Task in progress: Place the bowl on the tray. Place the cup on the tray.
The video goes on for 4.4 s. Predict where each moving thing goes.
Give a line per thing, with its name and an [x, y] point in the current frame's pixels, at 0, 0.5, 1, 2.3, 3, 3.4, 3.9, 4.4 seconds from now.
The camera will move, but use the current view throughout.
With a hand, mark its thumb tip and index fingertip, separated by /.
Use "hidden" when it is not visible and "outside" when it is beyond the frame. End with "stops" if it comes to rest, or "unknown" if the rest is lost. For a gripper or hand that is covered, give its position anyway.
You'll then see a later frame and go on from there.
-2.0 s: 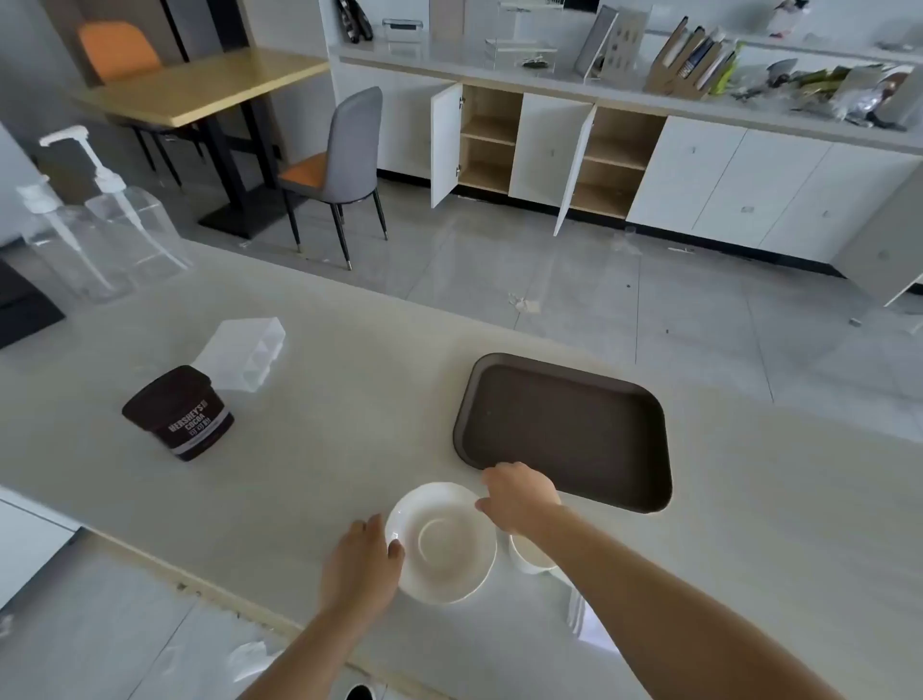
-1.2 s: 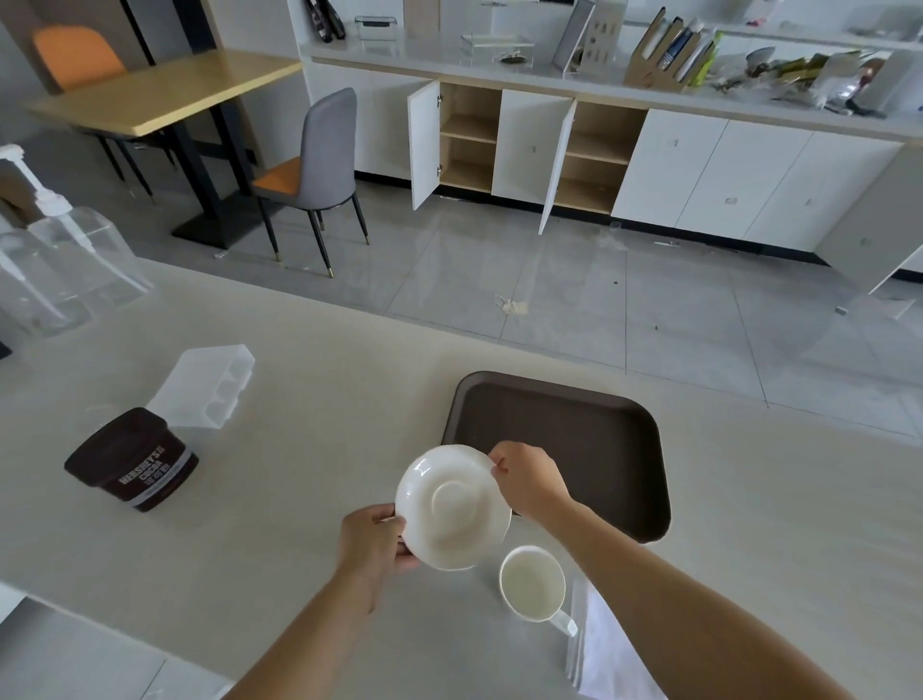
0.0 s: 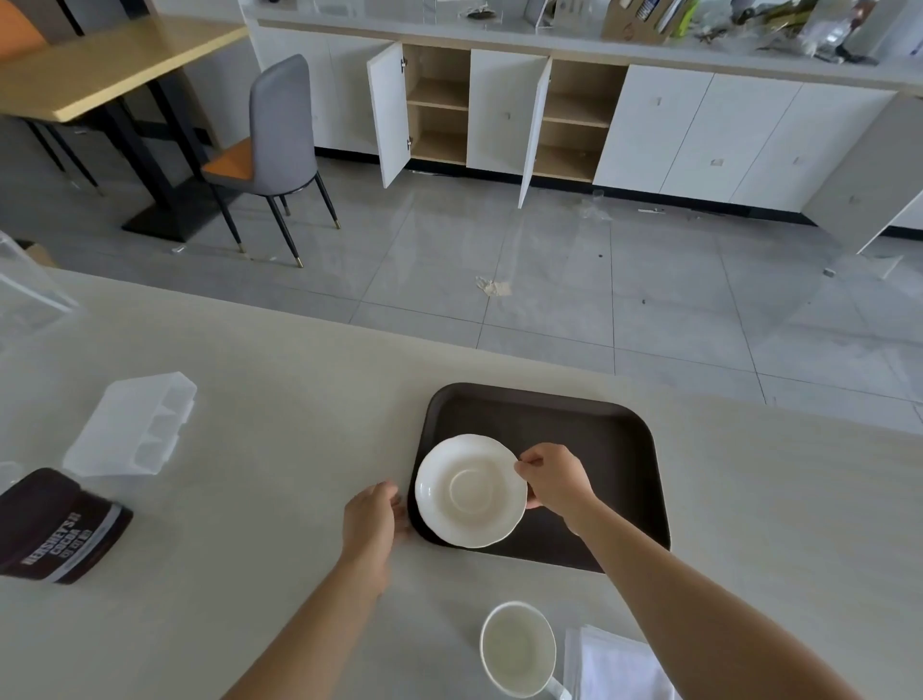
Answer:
white cup with handle: [519, 649] [519, 649] [519, 649] [574, 512] [567, 485] stops
folded white napkin: [620, 670] [620, 670] [620, 670] [620, 670] [620, 670] [620, 670] [620, 670] outside
left hand: [394, 490]/[400, 496] [386, 523]/[384, 502] stops
right hand: [523, 466]/[516, 470] [525, 478]/[517, 479] [570, 623]/[567, 613] [609, 546]/[607, 551] [597, 514]/[597, 513] [597, 508]/[600, 506] [640, 598]/[660, 576] [617, 690]/[655, 692]

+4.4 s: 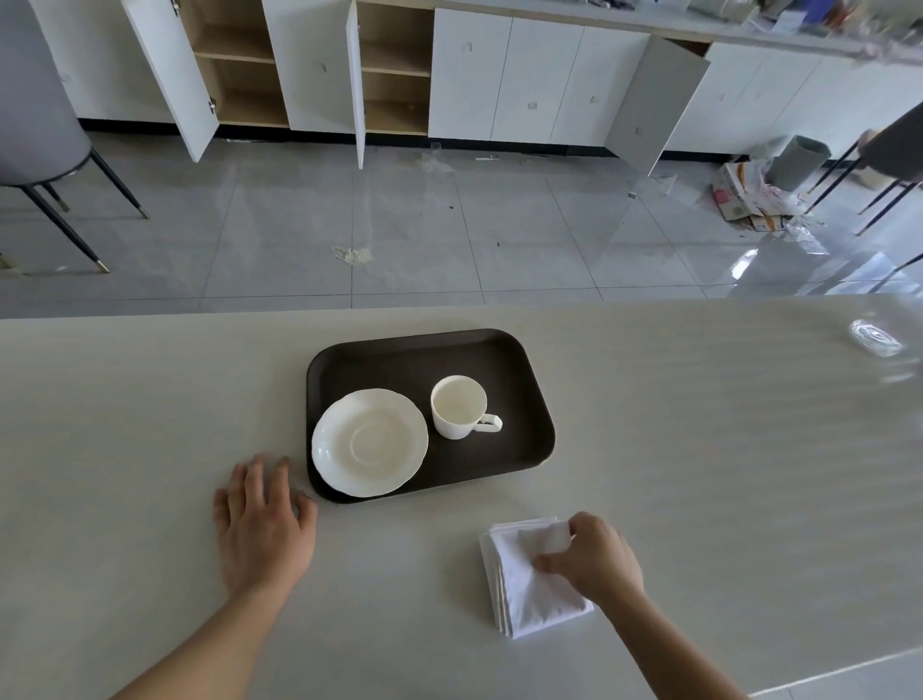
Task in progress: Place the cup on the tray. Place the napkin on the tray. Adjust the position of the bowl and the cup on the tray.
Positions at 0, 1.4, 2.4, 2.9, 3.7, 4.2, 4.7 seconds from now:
shallow white bowl: [369, 442] [369, 442] [369, 442] [369, 442] [364, 426] [358, 397] [355, 384]
folded white napkin: [534, 577] [533, 409] [518, 436] stops
right hand: [536, 560]/[565, 549] [555, 413]/[563, 414] [493, 370]/[499, 352] [396, 373]/[397, 361] [393, 375]/[389, 384] [406, 361]/[400, 371] [411, 361]/[401, 363]

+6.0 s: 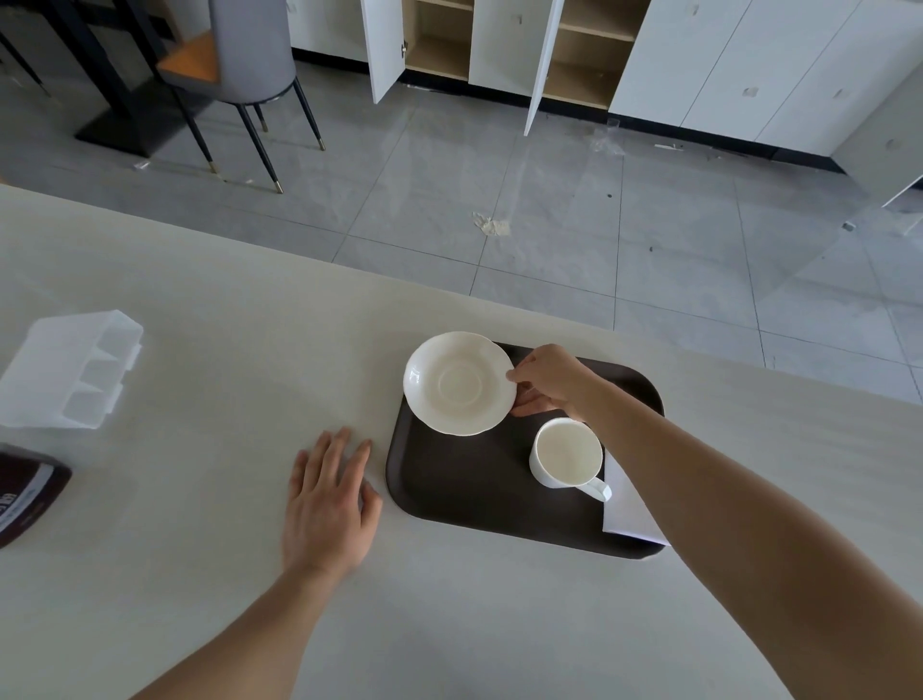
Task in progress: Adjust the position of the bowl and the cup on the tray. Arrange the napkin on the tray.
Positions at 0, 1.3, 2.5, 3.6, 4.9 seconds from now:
white cup with handle: [565, 455] [561, 412] [555, 389] stops
folded white napkin: [629, 509] [629, 509] [629, 509] [629, 509] [638, 481]
left hand: [360, 486]/[359, 450] [362, 487]/[360, 453] [360, 488]/[360, 453] [360, 488]/[359, 453] [606, 507]/[598, 501]
right hand: [513, 380]/[515, 381] [579, 439]/[581, 452] [543, 414]/[548, 436] [549, 425]/[564, 433] [676, 499]/[687, 531]

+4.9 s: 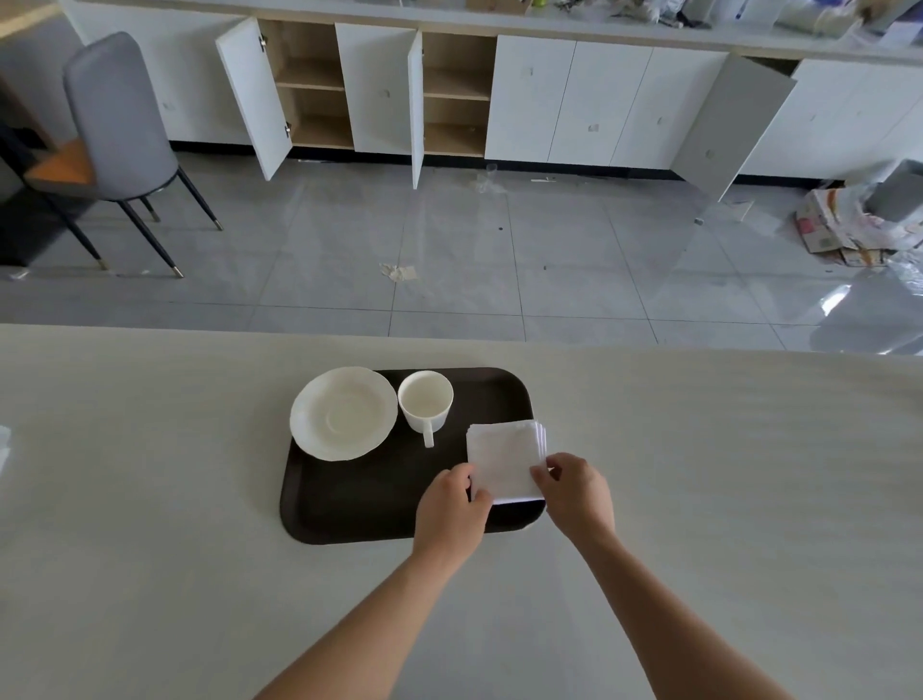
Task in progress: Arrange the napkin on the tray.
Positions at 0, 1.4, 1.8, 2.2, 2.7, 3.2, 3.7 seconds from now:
folded white napkin: [506, 460] [486, 445] [489, 430] [487, 417] [485, 410] [485, 399] [485, 399]
left hand: [480, 489]/[477, 487] [435, 522]/[458, 513] [443, 499]/[461, 496] [450, 490]/[465, 483] [461, 481]/[470, 472] [501, 448]/[484, 404] [505, 443]/[486, 401]
right hand: [540, 468]/[549, 492] [534, 487]/[530, 479] [533, 469]/[531, 466] [532, 454]/[527, 452] [529, 444]/[526, 443] [512, 429]/[501, 387] [511, 429]/[507, 390]

